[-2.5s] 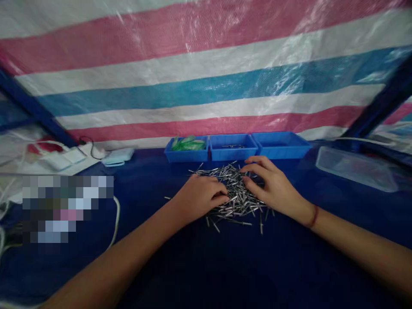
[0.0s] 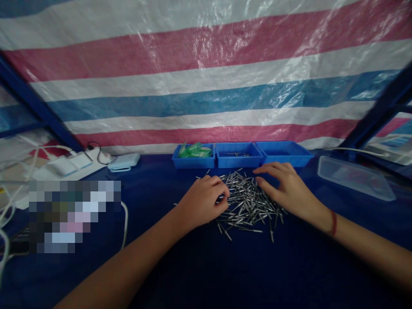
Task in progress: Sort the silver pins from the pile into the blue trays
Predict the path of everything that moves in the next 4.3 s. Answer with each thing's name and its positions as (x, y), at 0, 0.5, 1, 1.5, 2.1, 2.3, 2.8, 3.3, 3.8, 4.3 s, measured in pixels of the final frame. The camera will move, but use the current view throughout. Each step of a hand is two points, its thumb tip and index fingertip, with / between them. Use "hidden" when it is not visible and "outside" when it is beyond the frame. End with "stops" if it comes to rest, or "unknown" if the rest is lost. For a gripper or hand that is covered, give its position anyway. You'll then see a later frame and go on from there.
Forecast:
silver pin: hidden hidden hidden hidden hidden (250, 192) (250, 191) (250, 192) (251, 180) hidden
left hand: (224, 198)/(228, 199) (237, 203)/(236, 201) (239, 201)/(237, 202) (237, 200)/(233, 202) (239, 192)/(240, 194) (249, 197)/(250, 190) (248, 194)/(250, 192) (246, 194)/(248, 192) (240, 188)/(244, 179) (214, 197)/(217, 199)
right hand: (258, 178)/(252, 174) (261, 183)/(255, 179) (259, 187)/(253, 183) (258, 189)/(252, 185) (254, 199)/(248, 193) (254, 198)/(250, 198) (256, 198)/(248, 198) (259, 198)/(254, 193) (260, 186)/(255, 184) (255, 168)/(253, 163)

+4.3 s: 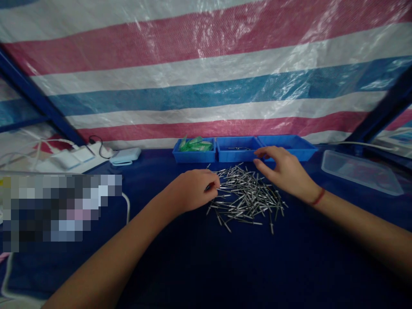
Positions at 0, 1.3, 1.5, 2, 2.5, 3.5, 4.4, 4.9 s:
left hand: (214, 189)/(217, 192) (260, 204)/(261, 199) (258, 199)/(253, 196) (258, 193)/(251, 194) (247, 172)/(247, 174) (249, 176)/(248, 176) (256, 192)/(259, 191) (257, 200)/(255, 201)
right hand: (256, 161)/(254, 157) (259, 169)/(253, 170) (258, 170)/(252, 170) (258, 170)/(252, 170) (257, 175)/(255, 174) (257, 174)/(250, 171) (265, 161)/(261, 160) (270, 170)/(264, 168)

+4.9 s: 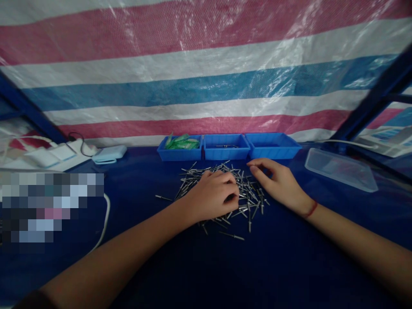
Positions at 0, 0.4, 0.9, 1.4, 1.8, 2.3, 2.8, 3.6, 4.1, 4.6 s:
left hand: (237, 199)/(235, 201) (243, 199)/(241, 199) (245, 200)/(241, 202) (234, 196)/(238, 200) (234, 195)/(232, 196) (236, 196)/(236, 198) (236, 179)/(235, 181) (241, 185)/(238, 184) (237, 183)/(234, 180) (231, 183)/(230, 171)
right hand: (252, 169)/(247, 166) (252, 170)/(246, 168) (251, 171)/(246, 169) (249, 173)/(244, 171) (249, 173)/(244, 172) (249, 173)/(244, 173) (247, 177)/(243, 176) (247, 183)/(240, 180) (243, 184)/(237, 185) (241, 139)/(242, 144)

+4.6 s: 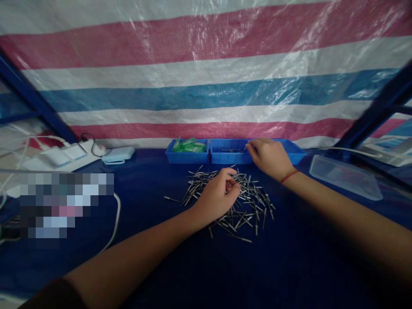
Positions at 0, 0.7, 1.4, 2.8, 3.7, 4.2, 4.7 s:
silver pin: hidden hidden (247, 180) (245, 147) hidden hidden hidden
left hand: (238, 186)/(238, 174) (247, 201)/(244, 201) (246, 183)/(244, 182) (234, 171)/(235, 161) (252, 204)/(251, 206) (245, 192)/(240, 193) (249, 187)/(244, 183)
right hand: (248, 144)/(248, 149) (254, 174)/(250, 170) (249, 189)/(244, 190) (249, 152)/(247, 152) (261, 170)/(255, 169) (260, 173)/(254, 173) (251, 186)/(247, 189)

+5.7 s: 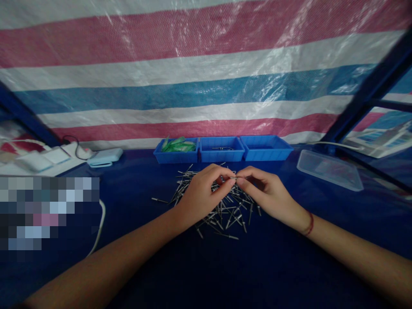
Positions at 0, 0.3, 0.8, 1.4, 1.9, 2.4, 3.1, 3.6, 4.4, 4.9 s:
left hand: (233, 181)/(235, 179) (231, 181)/(232, 179) (232, 180)/(235, 182) (213, 179)/(218, 183) (216, 183)/(219, 184) (214, 186)/(215, 187) (215, 187)/(215, 186) (219, 182)/(218, 183) (233, 184)/(232, 186) (232, 183)/(233, 182)
right hand: (238, 182)/(234, 183) (241, 182)/(240, 179) (239, 186)/(244, 190) (237, 155)/(238, 156) (244, 173)/(241, 173) (243, 176)/(238, 176) (242, 177)/(237, 179) (239, 179)/(236, 181) stops

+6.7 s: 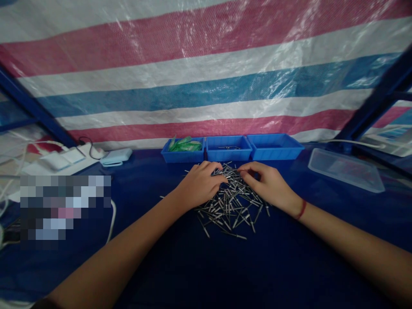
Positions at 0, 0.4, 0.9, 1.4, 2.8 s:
left hand: (219, 183)/(226, 182) (223, 192)/(221, 191) (223, 196)/(222, 193) (221, 193)/(215, 191) (226, 185)/(228, 184)
right hand: (243, 174)/(237, 173) (242, 174)/(237, 173) (240, 176)/(236, 175) (239, 176)/(235, 175) (233, 184)/(229, 180)

